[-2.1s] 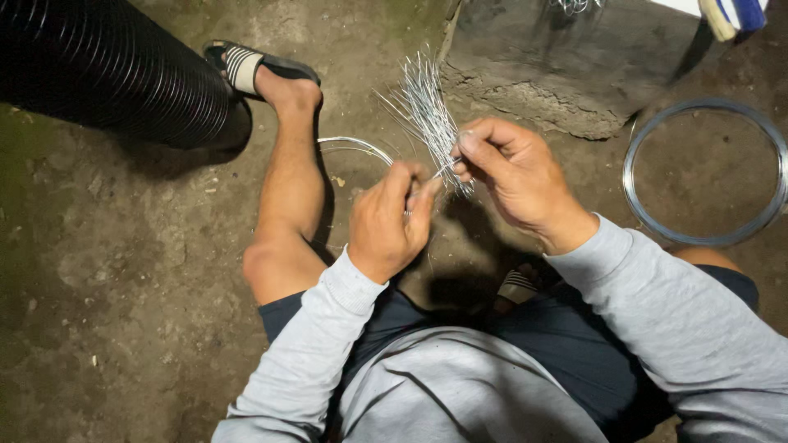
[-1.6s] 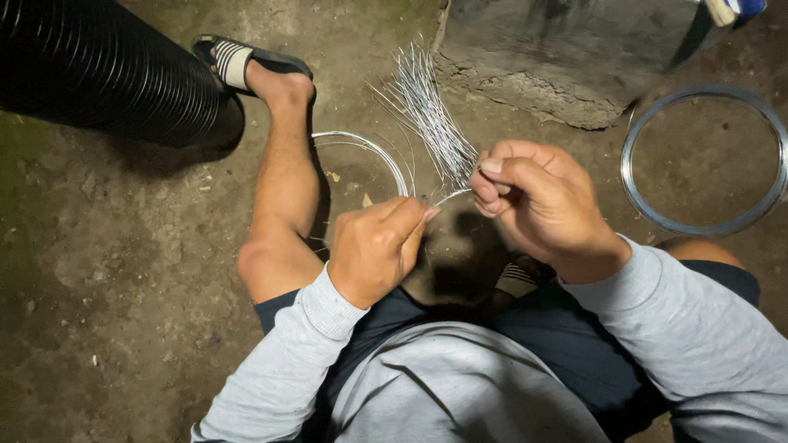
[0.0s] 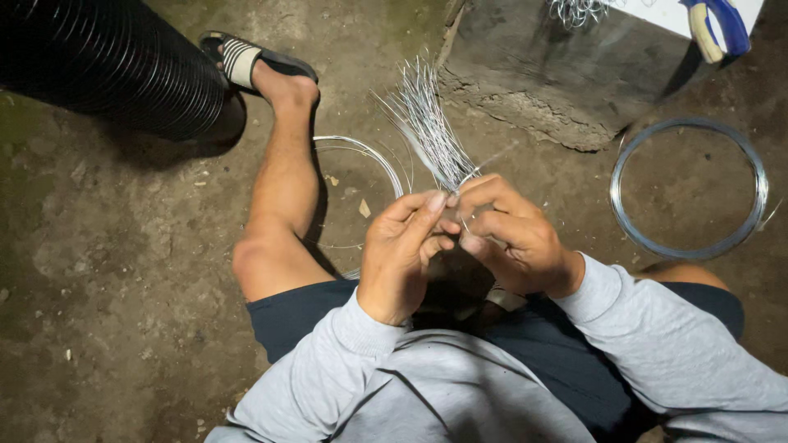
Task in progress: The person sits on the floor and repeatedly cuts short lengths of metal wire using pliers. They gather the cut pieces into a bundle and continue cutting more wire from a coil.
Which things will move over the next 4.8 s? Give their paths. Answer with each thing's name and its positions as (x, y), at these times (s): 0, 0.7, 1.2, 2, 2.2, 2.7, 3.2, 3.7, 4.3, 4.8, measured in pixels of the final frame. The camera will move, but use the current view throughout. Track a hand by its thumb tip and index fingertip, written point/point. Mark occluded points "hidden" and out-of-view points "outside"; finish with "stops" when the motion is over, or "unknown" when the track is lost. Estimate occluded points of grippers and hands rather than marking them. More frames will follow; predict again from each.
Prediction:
blue and cream handled pliers: (714, 22) (714, 22) outside (560, 98) (407, 198) (406, 207) (417, 211) (408, 214) (405, 218) (393, 215)
long looped silver wire strands: (441, 182) (347, 132) (426, 121) (387, 110) (374, 138) (411, 171) (416, 173) (396, 182) (370, 170) (363, 170)
left hand: (435, 204)/(447, 196) (386, 156)/(385, 152) (392, 171)/(388, 152) (362, 179)/(344, 151) (367, 180)/(348, 157) (396, 191)/(386, 175) (403, 194)/(393, 179) (390, 192)/(385, 175) (378, 184)/(373, 175) (367, 180)/(362, 171)
right hand: (466, 243)/(469, 240) (467, 202)/(461, 179) (672, 44)/(712, 14) (558, 125)/(564, 137) (456, 215)/(446, 217) (439, 226)/(446, 240) (443, 229)/(448, 244) (443, 227)/(427, 239) (444, 230)/(438, 239) (439, 226)/(437, 209)

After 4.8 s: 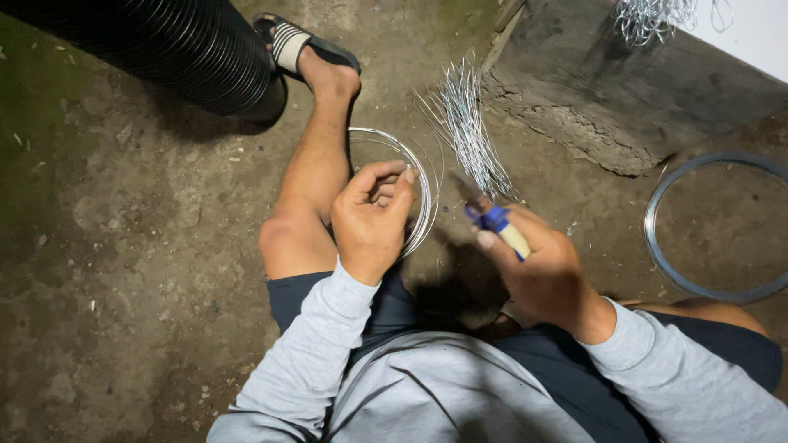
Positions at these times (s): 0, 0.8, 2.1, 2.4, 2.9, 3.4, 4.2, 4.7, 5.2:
blue and cream handled pliers: (490, 218) (516, 167) (475, 224) stops
long looped silver wire strands: (410, 167) (546, 180) (440, 183) (455, 189) (520, 178) (517, 165) (467, 123) (465, 124) (458, 124)
left hand: (413, 177)/(408, 168) (461, 217)/(458, 211) (434, 199)/(433, 184) (442, 205)/(439, 192) (444, 203)/(446, 193) (448, 210)/(446, 195) (428, 201)/(423, 194) (430, 205)/(428, 202) (429, 201)/(433, 202)
right hand: (481, 234)/(480, 215) (513, 196)/(537, 194) (478, 242)/(462, 251) (481, 239)/(484, 245) (482, 242)/(479, 252) (481, 239)/(466, 253) (477, 248)/(476, 228) stops

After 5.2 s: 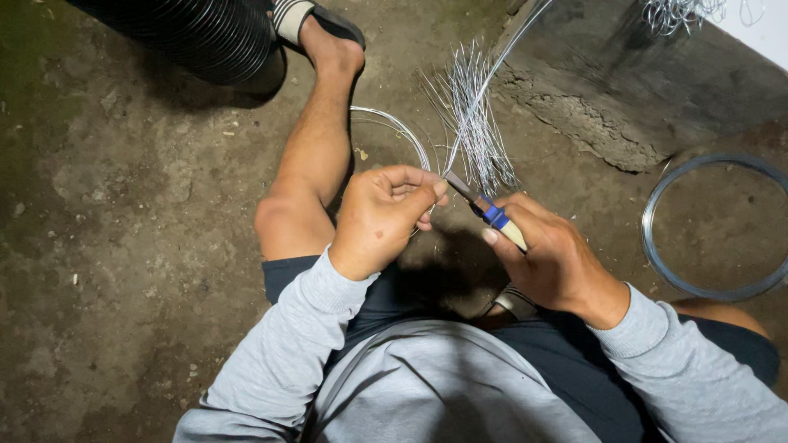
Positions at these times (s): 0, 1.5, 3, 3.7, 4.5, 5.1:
blue and cream handled pliers: (492, 214) (497, 218) (501, 214) (509, 219) (503, 210) (508, 217)
long looped silver wire strands: (475, 105) (479, 103) (493, 113) (508, 118) (499, 112) (519, 126)
left hand: (440, 186)/(443, 187) (434, 188)/(444, 189) (438, 192)/(451, 186) (445, 196)/(458, 198) (452, 193)/(455, 190) (451, 201)/(448, 195)
right hand: (489, 236)/(489, 220) (490, 239)/(486, 217) (489, 233)/(491, 217) (495, 234)/(493, 214) (496, 232)/(496, 203) (503, 236)/(506, 218)

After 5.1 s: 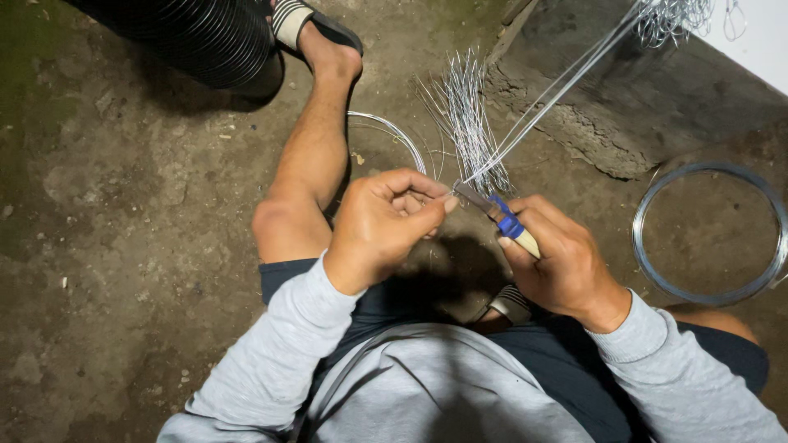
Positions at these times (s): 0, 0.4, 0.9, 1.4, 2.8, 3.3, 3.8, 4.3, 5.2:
blue and cream handled pliers: (506, 221) (507, 212) (516, 182) (523, 188) (515, 197) (517, 200) (499, 230) (490, 232) (612, 150)
long looped silver wire strands: (517, 133) (447, 184) (471, 214) (479, 226) (439, 153) (459, 162) (512, 125) (503, 129) (423, 119)
left hand: (451, 205)/(448, 199) (444, 191)/(446, 189) (463, 208)/(468, 203) (464, 230)/(464, 217) (461, 208)/(468, 194) (450, 196)/(447, 188) (440, 209)/(443, 184) (435, 215)/(445, 186) (420, 175)/(419, 172)
right hand: (501, 240)/(504, 222) (506, 230)/(502, 200) (484, 221)/(495, 189) (500, 236)/(491, 216) (492, 225)/(494, 200) (499, 219)/(509, 205) (491, 246)/(491, 236) (486, 254)/(495, 248) (598, 176)/(607, 167)

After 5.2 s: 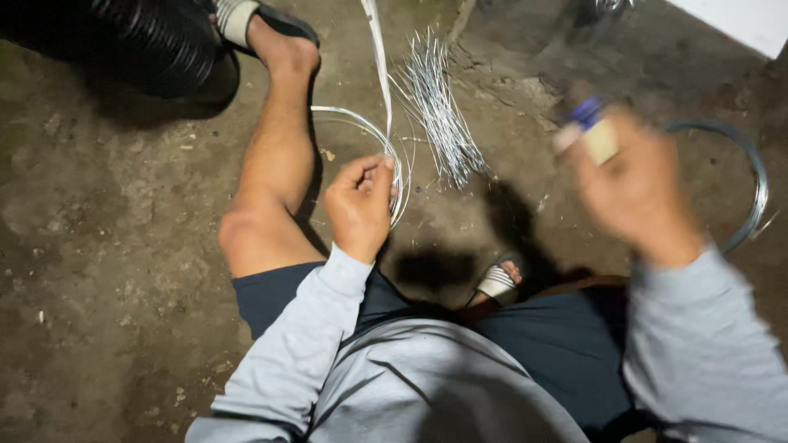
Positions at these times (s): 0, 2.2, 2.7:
long looped silver wire strands: (387, 105) (452, 141) (462, 161)
left hand: (391, 165)/(390, 161) (432, 150)/(430, 147) (465, 175)/(465, 169)
right hand: (574, 147)/(584, 135) (633, 45)/(634, 49) (463, 146)/(470, 159)

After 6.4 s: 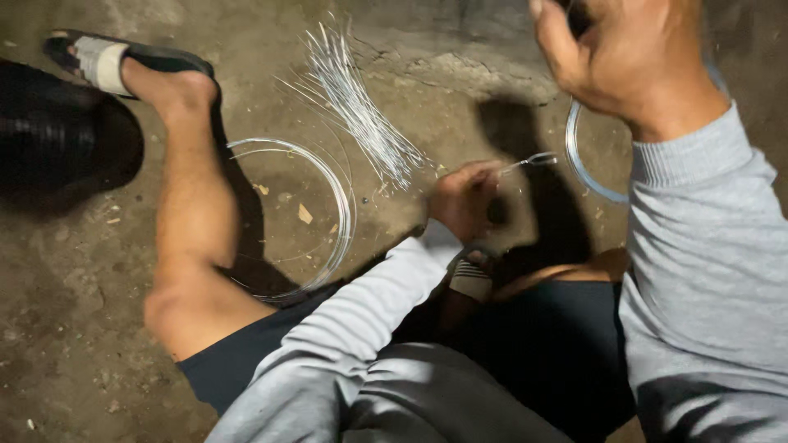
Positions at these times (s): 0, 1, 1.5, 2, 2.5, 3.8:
long looped silver wire strands: (523, 161) (324, 200) (334, 189) (335, 198) (336, 216) (368, 173)
left hand: (495, 180)/(496, 169) (217, 163)/(209, 138) (284, 183)/(289, 159) (277, 176)/(287, 155) (293, 169)/(316, 157) (367, 217)/(393, 199)
right hand: (553, 15)/(559, 23) (353, 232)/(357, 220) (347, 202)/(348, 195) (347, 209)/(354, 210) (334, 217)/(335, 209) (355, 130)/(349, 134)

